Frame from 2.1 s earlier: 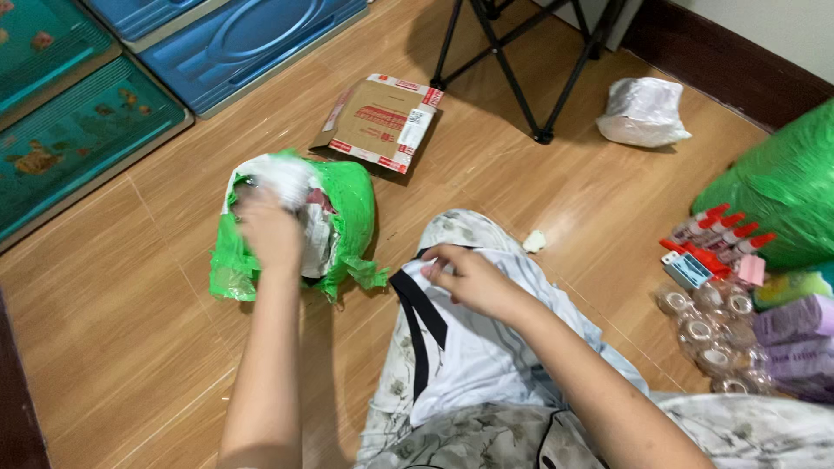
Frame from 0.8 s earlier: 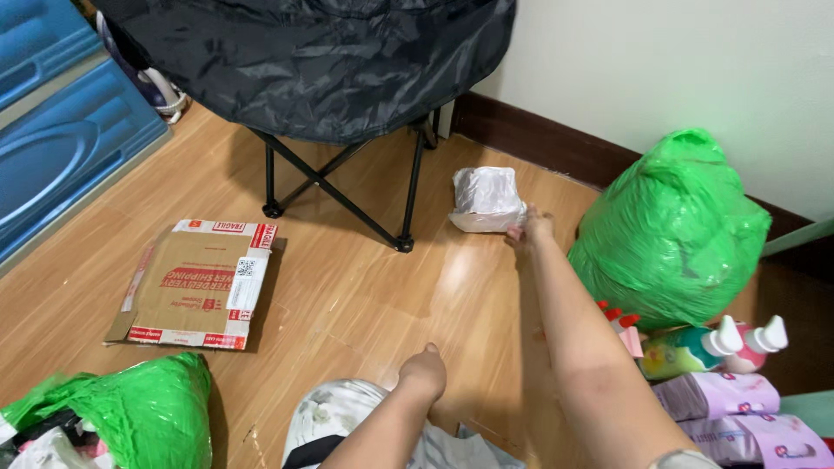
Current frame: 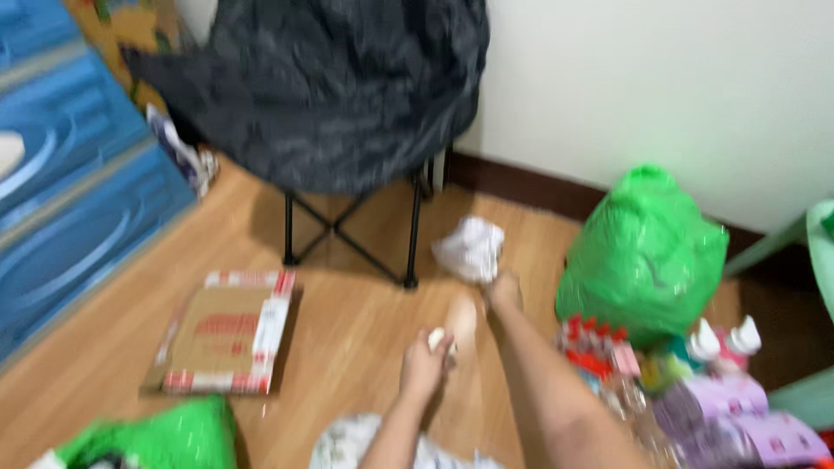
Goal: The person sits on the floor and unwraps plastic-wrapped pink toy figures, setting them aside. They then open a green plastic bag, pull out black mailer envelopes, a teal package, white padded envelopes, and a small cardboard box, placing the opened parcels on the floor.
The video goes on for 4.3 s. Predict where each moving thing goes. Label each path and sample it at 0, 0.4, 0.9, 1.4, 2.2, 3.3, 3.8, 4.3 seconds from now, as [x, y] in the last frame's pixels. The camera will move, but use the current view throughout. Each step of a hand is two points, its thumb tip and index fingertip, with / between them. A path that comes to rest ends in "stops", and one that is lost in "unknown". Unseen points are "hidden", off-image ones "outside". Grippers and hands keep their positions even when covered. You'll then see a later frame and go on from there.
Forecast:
white plastic mailer bag: [470, 250] [463, 254] [524, 427] outside outside outside outside outside
small white cutter: [439, 340] [436, 333] [445, 342] [569, 452] [532, 445] [483, 412] [500, 389] [464, 385]
left hand: [450, 335]/[440, 341] [443, 330]/[438, 333] [439, 329]/[434, 334] [548, 430]/[539, 409] [517, 426]/[510, 413] [528, 461]/[482, 400] [522, 428]/[498, 376] [476, 418]/[475, 371]
right hand: [483, 284]/[495, 282] [471, 275]/[477, 274] [542, 373]/[544, 365] [570, 414]/[574, 408] [534, 437]/[547, 435] [551, 417]/[562, 413] [557, 420]/[562, 394] [583, 408]/[575, 396]

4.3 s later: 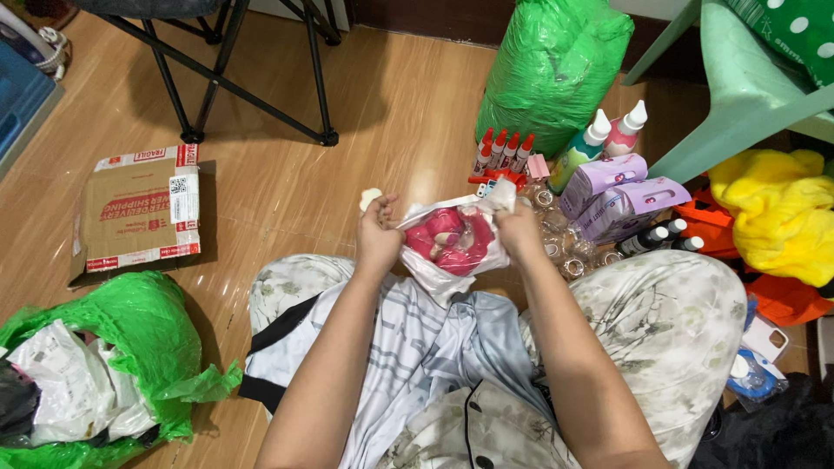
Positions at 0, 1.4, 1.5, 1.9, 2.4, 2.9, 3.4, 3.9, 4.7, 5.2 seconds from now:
white plastic mailer bag: [451, 261] [470, 228] [474, 218] [494, 202] [487, 253] stops
pink bear figure: [443, 227] [431, 226] [441, 217] [455, 212] [453, 201] [464, 216] [457, 222] [444, 212] [442, 263] [481, 284]
clear plastic wrapper: hidden [431, 226] [441, 217] [455, 210] [453, 199] [460, 220] [455, 222] [442, 215] [441, 246] [477, 264]
left hand: [398, 235]/[394, 197] [400, 212]/[403, 222] [414, 213]/[417, 227] [448, 227]/[440, 225] [419, 236]/[428, 227] [446, 238]/[456, 224] [435, 229]/[440, 205] [403, 205]/[403, 204] [421, 213]/[423, 228] [456, 249]/[461, 257]
right hand: [498, 216]/[493, 209] [488, 210]/[495, 206] [492, 203]/[490, 207] [484, 208]/[487, 208] [458, 223]/[476, 181] [455, 216]/[464, 193] [488, 195]/[484, 187] [488, 200]/[486, 198] [458, 217]/[459, 205] [502, 200]/[504, 200]

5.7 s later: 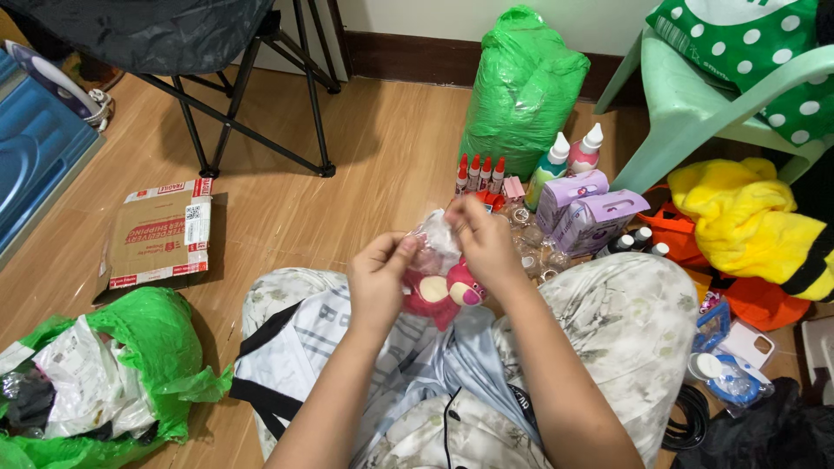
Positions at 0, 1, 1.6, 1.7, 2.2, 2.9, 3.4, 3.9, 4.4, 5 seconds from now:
pink bear figure: [440, 290] [450, 267] [445, 282] [448, 268] [448, 262] [429, 267] [438, 299] [386, 306] [393, 310] [420, 249]
clear plastic wrapper: [435, 267] [429, 243] [437, 260] [439, 251] [437, 248] [433, 252] [443, 279] [400, 267] [407, 284] [425, 254]
left hand: [411, 238]/[420, 244] [384, 222]/[394, 221] [446, 249]/[427, 254] [439, 237]/[432, 252] [427, 235]/[425, 256] [401, 217]/[398, 219] [414, 254]/[417, 255] [360, 238]/[371, 251] [375, 239]/[382, 250] [372, 227]/[381, 245]
right hand: [447, 214]/[451, 216] [482, 209]/[481, 213] [455, 237]/[450, 237] [455, 228]/[452, 227] [452, 232]/[452, 232] [465, 232]/[471, 210] [503, 226]/[491, 212] [521, 215]/[508, 202] [454, 300]/[432, 266] [455, 245]/[445, 222]

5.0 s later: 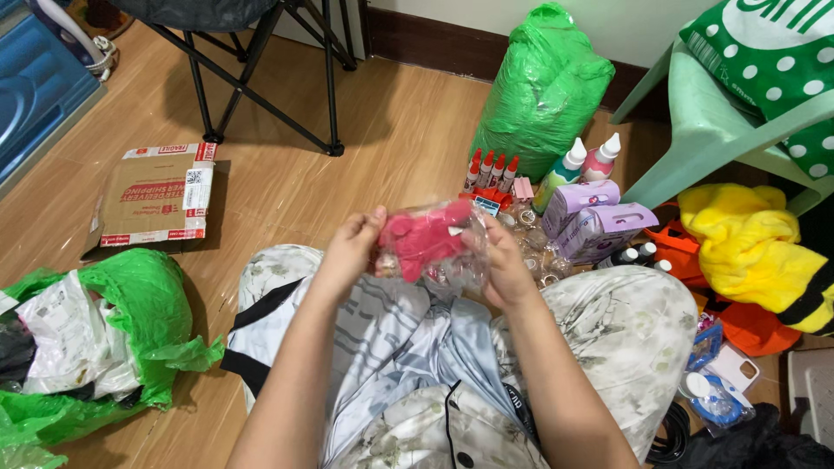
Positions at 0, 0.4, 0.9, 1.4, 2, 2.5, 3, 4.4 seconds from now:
pink bear figure: [425, 238] [481, 234] [500, 186] [370, 218] [322, 174] [381, 197] [386, 201] [398, 197]
pink bear figure: [424, 247] [424, 247] [424, 247] [424, 247] [424, 247] [409, 237] [424, 238] [426, 236]
clear plastic wrapper: [427, 245] [395, 228] [318, 222] [293, 216] stops
left hand: [378, 212]/[385, 231] [338, 207]/[342, 206] [315, 223]/[272, 216] [379, 238]/[378, 184] [300, 148]/[345, 148] [390, 201]/[374, 170] [363, 207]/[354, 191] [412, 193]/[378, 186]
right hand: [461, 238]/[453, 214] [508, 223]/[511, 212] [485, 244]/[489, 227] [432, 278]/[435, 245] [449, 243]/[448, 239] [430, 252]/[426, 247] [444, 260]/[440, 244] [434, 259]/[432, 250]

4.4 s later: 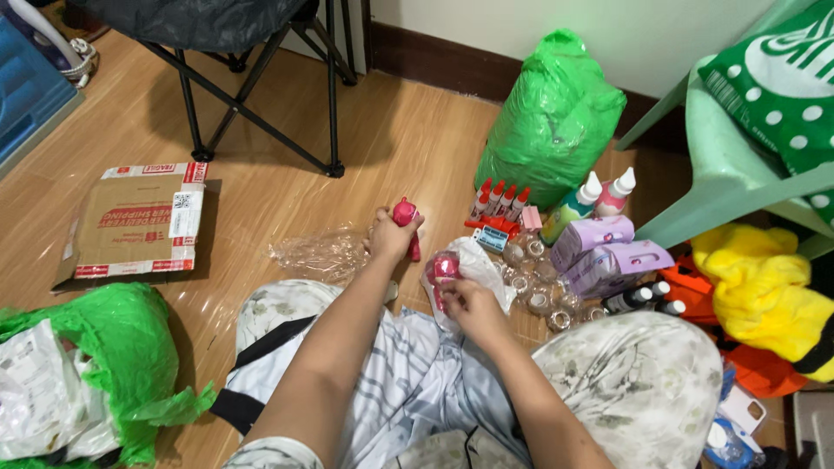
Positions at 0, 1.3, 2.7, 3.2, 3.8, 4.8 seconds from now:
white plastic mailer bag: [477, 271] [477, 271] [477, 271] [477, 271] [481, 275] [453, 331]
pink bear figure: [407, 224] [502, 288] [469, 308] [358, 207] [351, 219] [351, 219]
pink bear figure: [443, 278] hidden hidden [446, 283] [456, 273] [426, 247]
left hand: [422, 222]/[384, 211] [515, 311]/[485, 263] [461, 296]/[466, 250] [367, 206]/[350, 176] [387, 209]/[389, 194] [424, 261]/[402, 228]
right hand: [448, 299]/[445, 288] [546, 295]/[494, 247] [499, 289]/[454, 276] [463, 294]/[458, 284] [455, 289]/[474, 253] [471, 272]/[466, 255]

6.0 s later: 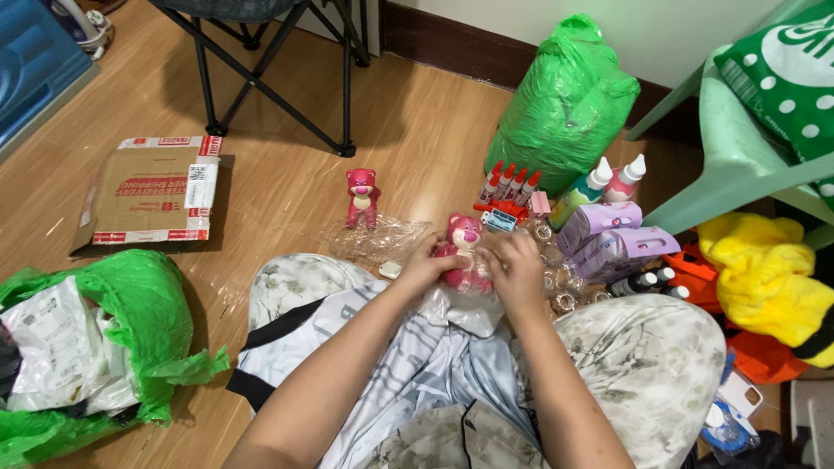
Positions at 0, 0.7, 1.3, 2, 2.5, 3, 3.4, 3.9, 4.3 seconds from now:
pink bear figure: [463, 253] [468, 254] [487, 239] [461, 250] [478, 265] [477, 272] [421, 266] [454, 273] [479, 286]
left hand: [465, 258]/[459, 236] [463, 268]/[455, 238] [475, 264]/[459, 242] [429, 227]/[432, 225] [456, 248]/[449, 245] [455, 240]/[448, 242] [397, 198]/[401, 206] [450, 234]/[446, 230] [446, 251]/[446, 254]
right hand: [485, 250]/[491, 241] [499, 252]/[505, 254] [513, 238]/[512, 240] [474, 248]/[490, 226] [498, 235]/[504, 233] [508, 233]/[496, 236] [445, 270]/[443, 257] [473, 252]/[469, 251] [506, 242]/[503, 239]

